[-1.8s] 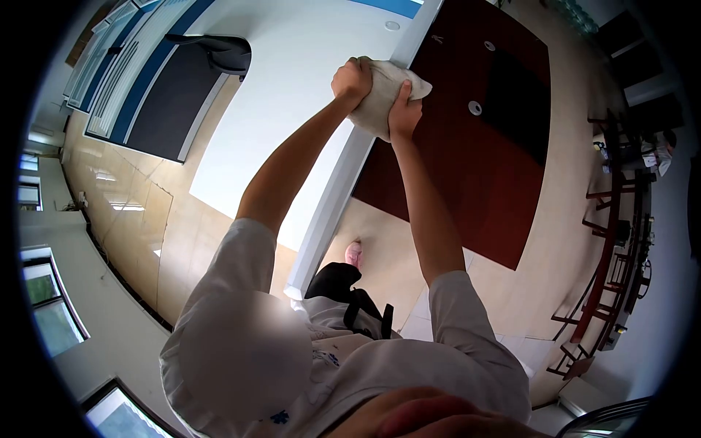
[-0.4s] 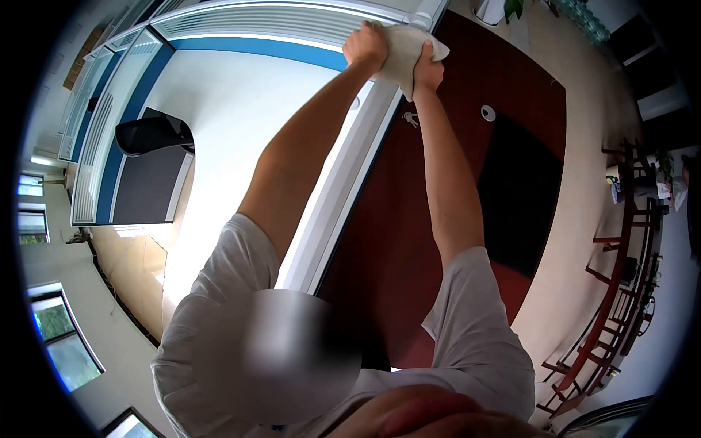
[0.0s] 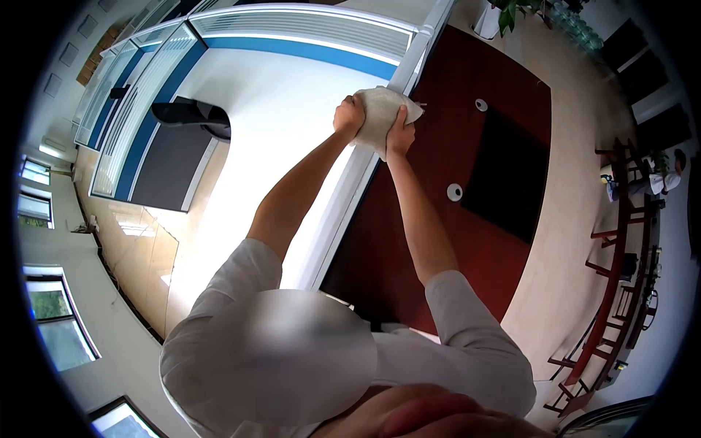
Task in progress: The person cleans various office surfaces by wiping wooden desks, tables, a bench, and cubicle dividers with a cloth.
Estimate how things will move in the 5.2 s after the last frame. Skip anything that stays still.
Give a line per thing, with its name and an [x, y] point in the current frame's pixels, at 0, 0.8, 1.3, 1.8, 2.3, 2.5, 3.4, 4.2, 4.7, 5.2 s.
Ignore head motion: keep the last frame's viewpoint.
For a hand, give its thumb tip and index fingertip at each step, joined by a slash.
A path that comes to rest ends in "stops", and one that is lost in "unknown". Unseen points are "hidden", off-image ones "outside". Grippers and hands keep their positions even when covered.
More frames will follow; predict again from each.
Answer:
beige cleaning cloth: [382, 117] [288, 320] [275, 358] [272, 361] [198, 300] [197, 261] [224, 183] [201, 228] [225, 273] [238, 207]
left hand: [356, 94]/[355, 100] [258, 304]/[267, 295] [248, 344]/[259, 337] [249, 347]/[256, 339] [178, 280]/[179, 282] [158, 274]/[159, 277] [164, 231]/[167, 234] [175, 239]/[180, 245] [202, 220]/[209, 229] [198, 220]/[204, 232]
right hand: [404, 104]/[401, 114] [297, 330]/[304, 312] [277, 368]/[290, 348] [282, 365]/[305, 364] [192, 292]/[198, 301] [183, 266]/[191, 258] [219, 179]/[230, 171] [194, 227]/[201, 219] [224, 274]/[234, 272] [227, 203]/[241, 194]

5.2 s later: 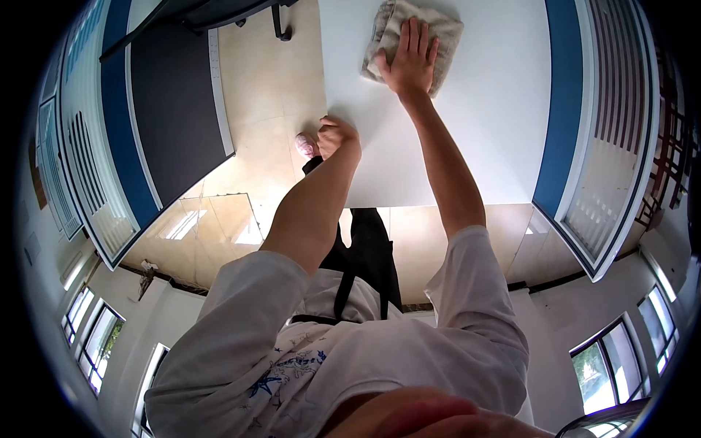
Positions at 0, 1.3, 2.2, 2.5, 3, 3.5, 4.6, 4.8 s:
beige cleaning cloth: [413, 46] [454, 35] [496, 185] [517, 126] [528, 60] [514, 163] outside outside
left hand: [320, 119]/[338, 133] [320, 119]/[334, 128] [311, 120]/[320, 127] [317, 126]/[328, 135] [318, 122]/[330, 130] [317, 118]/[328, 125] [323, 128]/[336, 140] [320, 125]/[335, 136]
right hand: [380, 51]/[407, 22] [436, 29]/[468, 14] [483, 183]/[512, 184] [510, 119]/[538, 119] [519, 48]/[547, 47] [502, 161]/[531, 162] outside outside

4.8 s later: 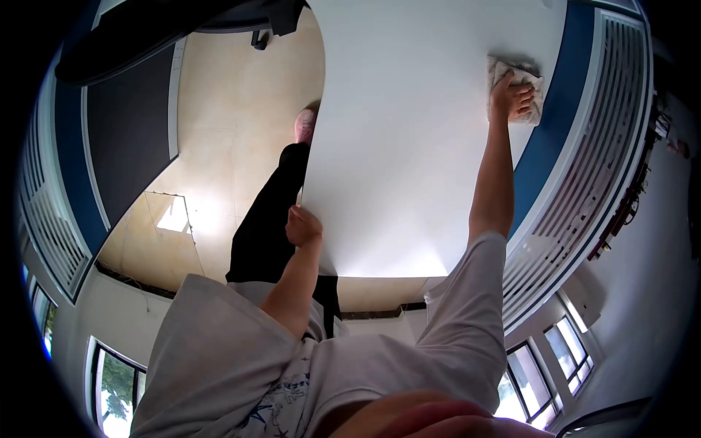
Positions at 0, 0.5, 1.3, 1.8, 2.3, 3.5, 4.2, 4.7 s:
beige cleaning cloth: [515, 90] [403, 143] [405, 19] outside outside [467, 32] outside [533, 51]
left hand: [293, 205]/[301, 209] [298, 200]/[310, 213] [306, 199]/[316, 209] [321, 65]/[321, 79] [317, 60]/[308, 75] [306, 59]/[310, 79] [296, 61]/[306, 80] [308, 51]/[315, 73]
right hand: [510, 71]/[534, 85] [378, 138]/[421, 125] [378, 5]/outside outside outside [444, 19]/[478, 23] outside [528, 48]/[548, 53]

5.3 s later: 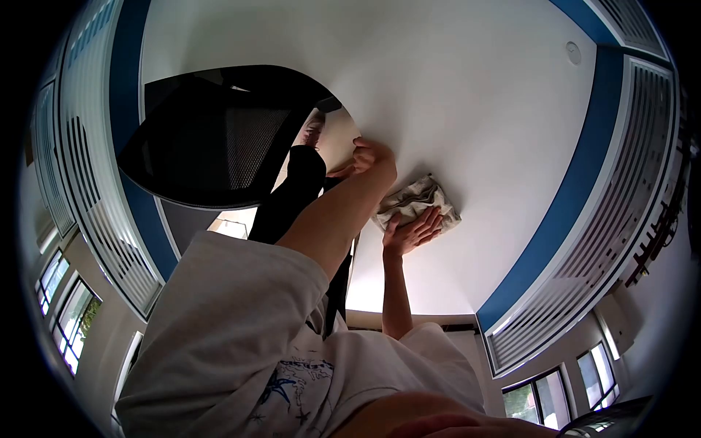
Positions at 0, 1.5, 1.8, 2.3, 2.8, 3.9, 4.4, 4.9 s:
beige cleaning cloth: [416, 207] [172, 39] [379, 19] outside outside [179, 42] [186, 44] [177, 72]
left hand: [359, 140]/[353, 149] [163, 84]/[174, 90] [152, 72]/[159, 82] [153, 71]/[162, 83] [155, 72]/[163, 83] [146, 76]/[157, 84] [176, 232]/[183, 228] [290, 332]/[297, 330]
right hand: [399, 210]/[434, 207] [169, 54]/[170, 26] [369, 19]/[405, 3] outside outside [190, 74]/[183, 36] [197, 76]/[197, 52] [187, 97]/[179, 78]

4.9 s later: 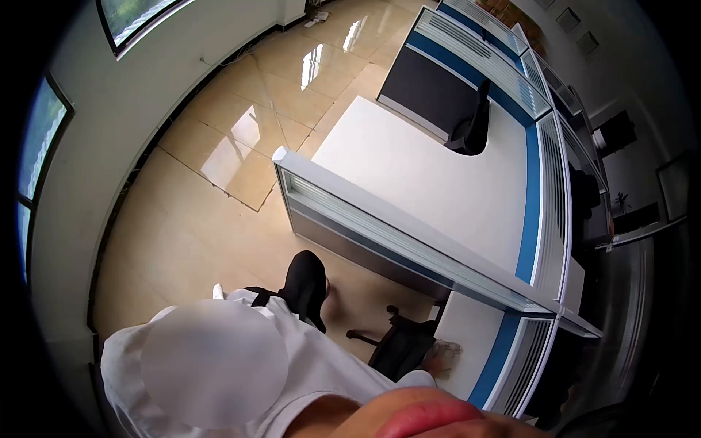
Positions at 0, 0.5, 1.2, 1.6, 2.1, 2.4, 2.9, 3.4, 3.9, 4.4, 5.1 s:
beige cleaning cloth: [442, 358] [508, 320] [319, 160] [290, 150] [314, 172] [368, 203] [471, 262] [537, 304] [545, 310] [503, 286] [377, 214]
left hand: [178, 310]/[178, 315] [232, 180]/[236, 186] [152, 144]/[152, 152] [162, 126]/[163, 129] [330, 151]/[338, 162] [375, 193]/[391, 193] [479, 251]/[483, 250] [554, 294]/[542, 292] [560, 299]/[549, 296] [525, 275]/[514, 275] [401, 196]/[395, 205]
right hand: [424, 352]/[438, 350] [506, 319]/[517, 317] [304, 149]/[313, 148] [278, 140]/[291, 142] [335, 185]/[340, 206] [394, 223]/[393, 236] [496, 277]/[489, 285] [554, 311]/[549, 319] [560, 316]/[554, 325] [522, 301]/[512, 308] [397, 233]/[396, 246]

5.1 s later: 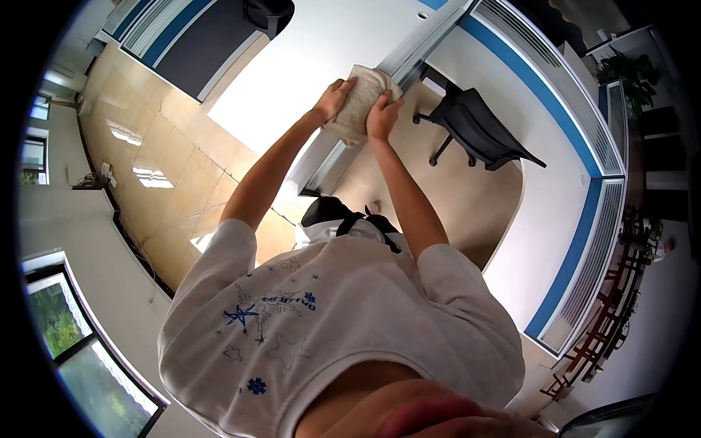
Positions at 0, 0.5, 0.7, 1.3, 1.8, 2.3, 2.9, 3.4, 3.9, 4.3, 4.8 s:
beige cleaning cloth: [360, 103] [306, 191] [264, 213] [119, 125] [130, 99] [174, 69] outside outside outside outside outside
left hand: [352, 77]/[352, 85] [283, 184]/[278, 172] [253, 204]/[259, 185] [124, 157]/[112, 134] [130, 103]/[132, 96] [172, 73]/[176, 71] outside outside outside outside outside
right hand: [387, 88]/[394, 93] [314, 177]/[330, 178] [244, 198]/[260, 193] [120, 145]/[115, 136] [130, 103]/[136, 94] [173, 71]/[178, 62] outside [260, 4]/outside outside outside outside

